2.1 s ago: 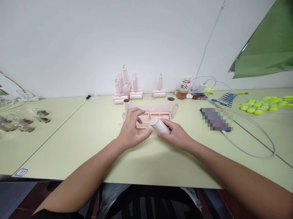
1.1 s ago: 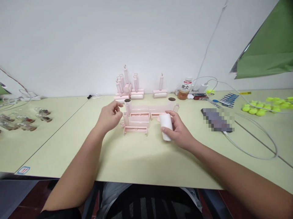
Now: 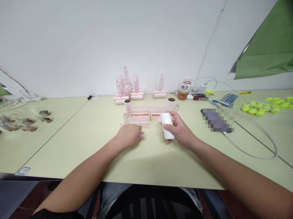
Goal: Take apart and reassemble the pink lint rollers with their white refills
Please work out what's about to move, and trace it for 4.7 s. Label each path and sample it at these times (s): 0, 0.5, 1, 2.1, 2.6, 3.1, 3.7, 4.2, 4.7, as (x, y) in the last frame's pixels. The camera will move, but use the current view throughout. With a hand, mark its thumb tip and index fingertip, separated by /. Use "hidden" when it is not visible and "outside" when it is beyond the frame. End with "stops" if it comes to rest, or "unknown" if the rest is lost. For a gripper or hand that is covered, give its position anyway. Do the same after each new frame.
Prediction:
white refill roll with pink end caps: (168, 126) (169, 123) (167, 120) (155, 133) (158, 134) (158, 137) (159, 139) (160, 140) (161, 142)
pink roller holder frame: (140, 136) (138, 148) (140, 141) (147, 137) (151, 139) (153, 143) (155, 145) (156, 148) (157, 149)
left hand: (141, 135)/(138, 136) (143, 144)/(142, 140) (146, 137)/(152, 130) (147, 120)/(146, 119) (149, 123)/(151, 120) (145, 133)/(156, 127) (145, 136)/(151, 135) (147, 137)/(148, 139) (147, 139)/(148, 140)
right hand: (162, 124)/(164, 114) (168, 122)/(167, 112) (167, 119)/(169, 111) (155, 138)/(155, 120) (157, 141)/(155, 119) (161, 145)/(153, 121) (161, 149)/(150, 128) (165, 153)/(150, 132) (167, 154)/(151, 133)

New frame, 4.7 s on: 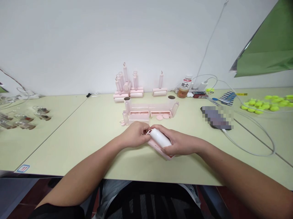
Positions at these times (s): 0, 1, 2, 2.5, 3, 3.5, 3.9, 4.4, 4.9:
white refill roll with pink end caps: (161, 139) (160, 135) (162, 133) (163, 133) (164, 134) (163, 134) (165, 129) (164, 127) (163, 125)
pink roller holder frame: (157, 147) (157, 142) (159, 139) (160, 140) (160, 140) (160, 140) (159, 134) (158, 130) (156, 128)
left hand: (147, 137)/(147, 138) (148, 136)/(151, 131) (156, 132)/(159, 128) (158, 133)/(161, 128) (158, 135)/(162, 127) (157, 135)/(162, 128) (158, 132)/(157, 128) (162, 132)/(158, 132) (160, 130)/(156, 129)
right hand: (167, 151)/(150, 131) (165, 146)/(149, 125) (164, 143)/(151, 124) (161, 142)/(151, 123) (164, 143)/(151, 125) (162, 142)/(151, 125) (161, 135)/(156, 116) (162, 128)/(161, 110) (168, 117)/(165, 110)

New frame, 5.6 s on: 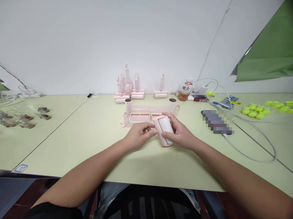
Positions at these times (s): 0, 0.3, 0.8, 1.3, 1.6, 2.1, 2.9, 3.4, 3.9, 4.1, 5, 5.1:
translucent pink handle tube: (126, 119) (126, 119) (126, 118) (125, 118) (125, 118) (141, 122) (158, 128) (163, 125) (159, 134) (159, 133) (159, 135) (160, 136)
pink handle plug with hanging loop: (123, 125) (123, 125) hidden hidden hidden hidden hidden (150, 127) (150, 129) (149, 128) (149, 133) (149, 133)
left hand: (156, 130)/(155, 129) (125, 109)/(124, 111) (132, 121)/(126, 121) (133, 120)/(126, 125) (132, 122)/(128, 123) (146, 122)/(146, 119) (154, 135)/(161, 129) (153, 128)/(154, 127) (152, 125)/(150, 126) (152, 125)/(150, 126) (154, 133)/(146, 142) (154, 134)/(146, 143)
right hand: (162, 133)/(161, 114) (166, 131)/(161, 119) (166, 129)/(164, 121) (166, 127)/(164, 121) (167, 127)/(164, 121) (158, 139)/(155, 123) (154, 138)/(163, 140) (162, 135)/(167, 134) (156, 140)/(167, 142) (157, 139)/(166, 142) (158, 140)/(154, 134) (158, 141)/(154, 135)

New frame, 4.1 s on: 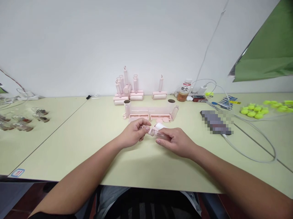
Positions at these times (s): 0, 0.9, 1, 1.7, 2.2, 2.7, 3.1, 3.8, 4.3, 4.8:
white refill roll with pink end caps: (162, 128) (162, 128) (162, 128) (162, 128) (162, 128) (162, 128) (165, 132) (175, 128) (173, 129) (171, 129)
pink roller holder frame: (163, 137) (163, 137) (163, 137) (163, 137) (163, 137) (164, 138) (164, 139) (168, 130) (166, 130) (164, 132)
translucent pink handle tube: (158, 134) (159, 137) (159, 137) (161, 137) (160, 132) (156, 132) (154, 131) (154, 133) (155, 135) (154, 136)
left hand: (152, 126)/(150, 128) (153, 135)/(146, 144) (154, 136)/(146, 145) (156, 136)/(148, 143) (152, 129)/(146, 139) (158, 139)/(158, 131) (154, 135)/(157, 131) (157, 138)/(157, 133) (157, 138)/(159, 137) (157, 138)/(158, 137)
right hand: (157, 141)/(166, 143) (158, 142)/(154, 136) (158, 143)/(154, 136) (158, 141)/(154, 135) (164, 130)/(161, 126) (160, 134)/(157, 129) (161, 134)/(161, 119) (172, 127)/(165, 117) (171, 129)/(165, 116) (166, 131)/(163, 116)

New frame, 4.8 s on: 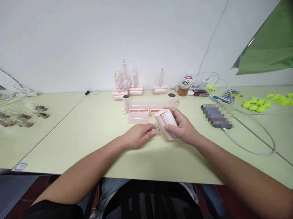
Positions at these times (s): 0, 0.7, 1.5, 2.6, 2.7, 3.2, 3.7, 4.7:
white refill roll with pink end caps: (171, 123) (169, 124) (170, 125) (164, 108) (161, 110) (155, 125) stops
pink roller holder frame: (163, 126) (163, 127) (163, 128) (166, 114) (164, 117) (161, 129) stops
translucent pink handle tube: (154, 130) (154, 130) (153, 129) (173, 130) (173, 131) (177, 139) stops
pink handle plug with hanging loop: hidden hidden hidden (180, 145) (181, 145) (192, 147) stops
translucent roller cover: (138, 119) (138, 119) (138, 119) (138, 119) (139, 119) (141, 118) (147, 122) (150, 125)
left hand: (156, 133)/(158, 132) (156, 134)/(158, 131) (156, 131)/(158, 129) (142, 118)/(142, 114) (141, 119)/(141, 112) (143, 116)/(143, 113) (149, 119)/(151, 116) (152, 123)/(153, 120)
right hand: (165, 126)/(163, 110) (164, 125)/(162, 111) (185, 109)/(163, 107) (167, 114)/(163, 121) (164, 117)/(163, 124) (161, 132)/(164, 136) (160, 131)/(160, 137) (160, 130)/(157, 135)

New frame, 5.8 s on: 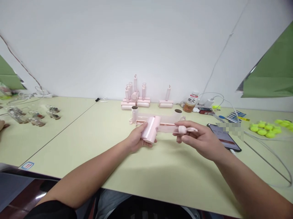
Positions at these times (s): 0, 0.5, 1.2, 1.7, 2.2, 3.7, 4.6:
white refill roll with pink end caps: (149, 130) (159, 106) (167, 108) stops
pink roller holder frame: (154, 130) (160, 101) (167, 104) stops
translucent pink handle tube: (168, 128) (165, 89) (168, 96) stops
pink handle plug with hanging loop: (186, 130) (171, 73) (169, 88) stops
translucent roller cover: (148, 130) (159, 106) (166, 108) stops
white refill roll with cardboard core: (177, 116) (177, 116) (177, 116) (177, 116) (177, 116) (152, 131) (160, 141)
round pink end cap: hidden (170, 129) (170, 129) (170, 129) (170, 129) (171, 132) (171, 136)
left hand: (148, 122)/(156, 129) (154, 127)/(161, 139) (166, 144)/(165, 150) (165, 147)/(165, 150) (165, 148)/(165, 149) (157, 138)/(153, 134) (164, 149)/(162, 142)
right hand: (181, 135)/(173, 126) (165, 79)/(170, 85) (168, 96)/(171, 96) (169, 94)/(173, 94) unknown

